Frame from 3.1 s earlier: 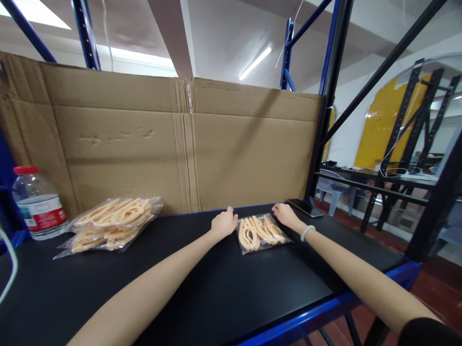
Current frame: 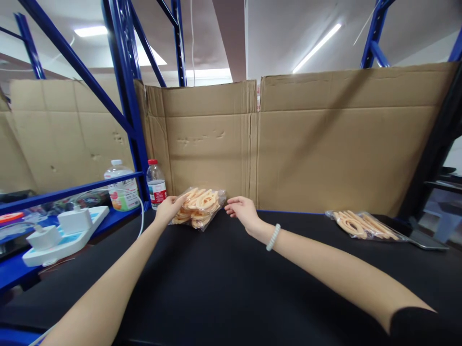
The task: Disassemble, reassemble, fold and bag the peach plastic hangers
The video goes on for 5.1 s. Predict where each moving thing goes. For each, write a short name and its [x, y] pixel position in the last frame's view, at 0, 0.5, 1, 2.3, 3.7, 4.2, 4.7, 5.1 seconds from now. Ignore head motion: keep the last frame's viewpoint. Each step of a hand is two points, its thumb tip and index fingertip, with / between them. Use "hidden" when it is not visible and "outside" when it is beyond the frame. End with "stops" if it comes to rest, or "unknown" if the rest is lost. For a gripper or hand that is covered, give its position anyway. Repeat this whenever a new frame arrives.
clear plastic bag: [201, 200] [199, 200] hidden [281, 245] [275, 225] [273, 210] [258, 191] [226, 187]
peach folding hanger: hidden hidden hidden hidden [304, 257] [305, 247] stops
peach folding hanger: hidden hidden hidden hidden [264, 224] [275, 224] [269, 229] [269, 229]
peach folding hanger: hidden hidden hidden hidden [301, 229] [319, 227] [317, 228] [312, 228]
right hand: [225, 203]/[223, 202] [206, 192]/[206, 194] unknown

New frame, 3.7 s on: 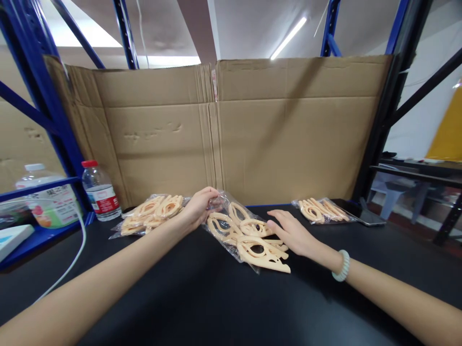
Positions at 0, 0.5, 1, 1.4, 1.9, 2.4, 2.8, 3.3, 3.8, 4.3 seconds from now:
clear plastic bag: [232, 227] [227, 212] [209, 192] [182, 190] [161, 200] [157, 202] stops
peach folding hanger: [264, 256] [264, 246] [267, 242] [266, 242] [265, 241] [266, 237] [252, 217] [252, 217] [243, 228] [238, 236]
peach folding hanger: [222, 227] [230, 226] [224, 232] [224, 232] [224, 232] [228, 236] [217, 218] stops
peach folding hanger: [241, 215] [241, 212] [238, 222] [238, 222] [238, 222] [235, 218] [232, 210] stops
peach folding hanger: [257, 229] [270, 226] [270, 226] [267, 226] [265, 224] [264, 223] [253, 208] stops
left hand: [222, 196]/[217, 196] [227, 179]/[219, 181] [209, 167]/[203, 170] [160, 171]/[160, 170] [140, 187]/[134, 182] [240, 245]/[247, 229] [239, 222]/[240, 209] [230, 236]/[238, 228] [230, 240]/[232, 219] [231, 238]/[235, 239]
right hand: [269, 222]/[266, 215] [256, 257]/[251, 228] [267, 251]/[255, 228] [269, 249]/[256, 229] [269, 245]/[254, 229] [273, 243]/[253, 227] [259, 222]/[244, 216] [258, 223]/[252, 208] [250, 232]/[243, 216] [244, 239]/[237, 221]

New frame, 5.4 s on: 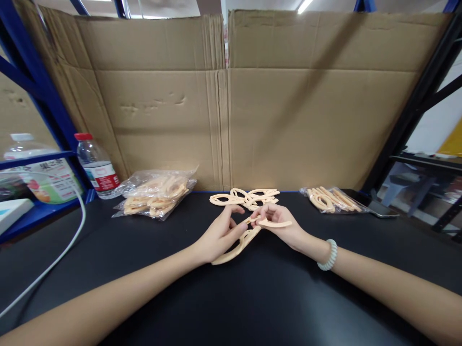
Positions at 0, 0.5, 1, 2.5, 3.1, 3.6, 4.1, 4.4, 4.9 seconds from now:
peach folding hanger: [238, 244] [232, 253] [232, 260] [231, 239] [237, 229] [234, 226] [226, 219] stops
curved peach hanger arm: hidden hidden hidden hidden hidden hidden [248, 240] [258, 237] [253, 230]
notched peach hanger tip: [276, 224] [275, 220] [276, 239] hidden hidden hidden [276, 234] stops
left hand: [247, 229]/[247, 218] [248, 227]/[249, 235] [248, 233]/[244, 245] [237, 214]/[243, 210] [245, 213]/[246, 224] [241, 210]/[237, 226] [228, 202]/[228, 216] stops
right hand: [255, 221]/[263, 220] [253, 224]/[251, 226] [259, 230]/[254, 241] [246, 259]/[240, 249] [251, 243]/[250, 243] [256, 234]/[254, 245] [250, 256]/[247, 260] [265, 254]/[260, 258] [265, 214]/[255, 208]

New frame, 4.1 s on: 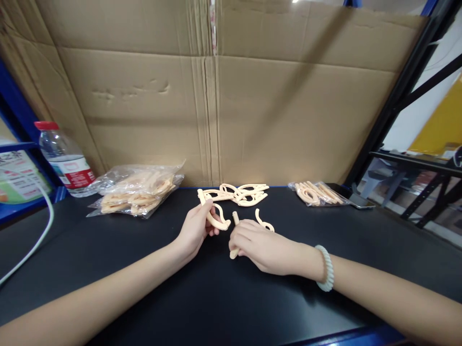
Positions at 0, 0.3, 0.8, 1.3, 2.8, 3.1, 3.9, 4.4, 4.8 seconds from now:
peach folding hanger: [216, 195] [216, 195] [216, 195] [216, 195] [186, 198] [217, 185] [202, 188] stops
peach folding hanger: [251, 191] [251, 191] [251, 191] [244, 192] [242, 187] [242, 187] [242, 187] [240, 188] [233, 188]
curved peach hanger arm: [235, 235] [245, 233] [241, 225] stops
right hand: [238, 251]/[234, 256] [253, 249]/[248, 253] [253, 209]/[244, 204] [239, 200]/[241, 197] [186, 200]/[185, 190] [214, 191]/[216, 181] [206, 194]/[201, 189] [249, 193]/[243, 186] [243, 190]/[237, 182]

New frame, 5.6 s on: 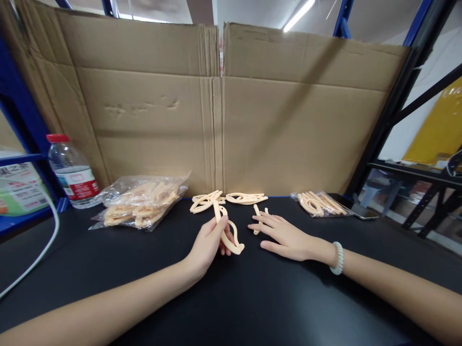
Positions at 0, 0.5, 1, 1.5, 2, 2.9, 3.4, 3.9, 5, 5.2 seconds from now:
peach folding hanger: [227, 235] [230, 226] [227, 230] [233, 225] [233, 230] [222, 249] [221, 235] [222, 235] [229, 222] [233, 216]
notched peach hanger tip: hidden hidden hidden [257, 226] [262, 241] [263, 229] [272, 208] [265, 208] stops
peach hanger hook: [234, 230] [235, 230] [246, 260] [243, 255] [232, 252] [227, 251] [230, 230] [235, 229] [251, 215] [252, 214]
left hand: [230, 214]/[229, 232] [236, 207]/[235, 216] [235, 210]/[237, 221] [241, 219]/[243, 227] [238, 226]/[239, 228] [235, 222]/[236, 235] [225, 205]/[225, 213] [225, 203]/[221, 213] [224, 210]/[218, 197] [237, 233]/[249, 219]
right hand: [261, 244]/[249, 227] [238, 234]/[231, 229] [244, 225]/[240, 218] [251, 212]/[253, 222] [246, 225]/[247, 235] [251, 208]/[255, 226] [272, 208]/[268, 214] [264, 217]/[253, 217] [245, 237]/[246, 241] [247, 233]/[249, 237]

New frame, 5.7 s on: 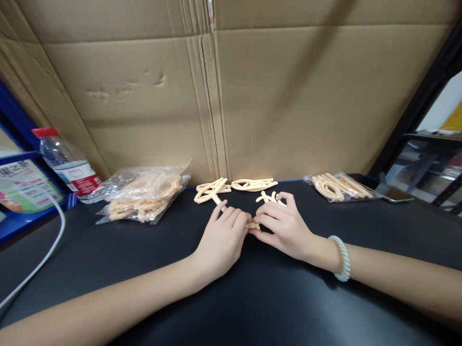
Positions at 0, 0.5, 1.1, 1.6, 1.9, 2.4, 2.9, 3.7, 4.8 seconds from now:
peach folding hanger: [232, 213] [224, 220] [224, 212] [234, 206] [232, 206] [231, 203] stops
peach hanger hook: [260, 204] [258, 206] [256, 203] [249, 208] [249, 208] [248, 203] [250, 205] stops
left hand: [243, 227]/[250, 229] [239, 229]/[243, 238] [236, 223]/[245, 233] [231, 225]/[246, 228] [233, 224]/[246, 226] [238, 223]/[244, 228] [237, 223]/[243, 227] [242, 228]/[247, 234] [244, 231]/[249, 237]
right hand: [252, 227]/[256, 228] [248, 233]/[253, 231] [254, 222]/[252, 228] [255, 218]/[250, 219] [254, 219]/[251, 223] [256, 217]/[250, 212] [255, 223]/[247, 222] [298, 218]/[282, 209] [266, 188]/[262, 179]

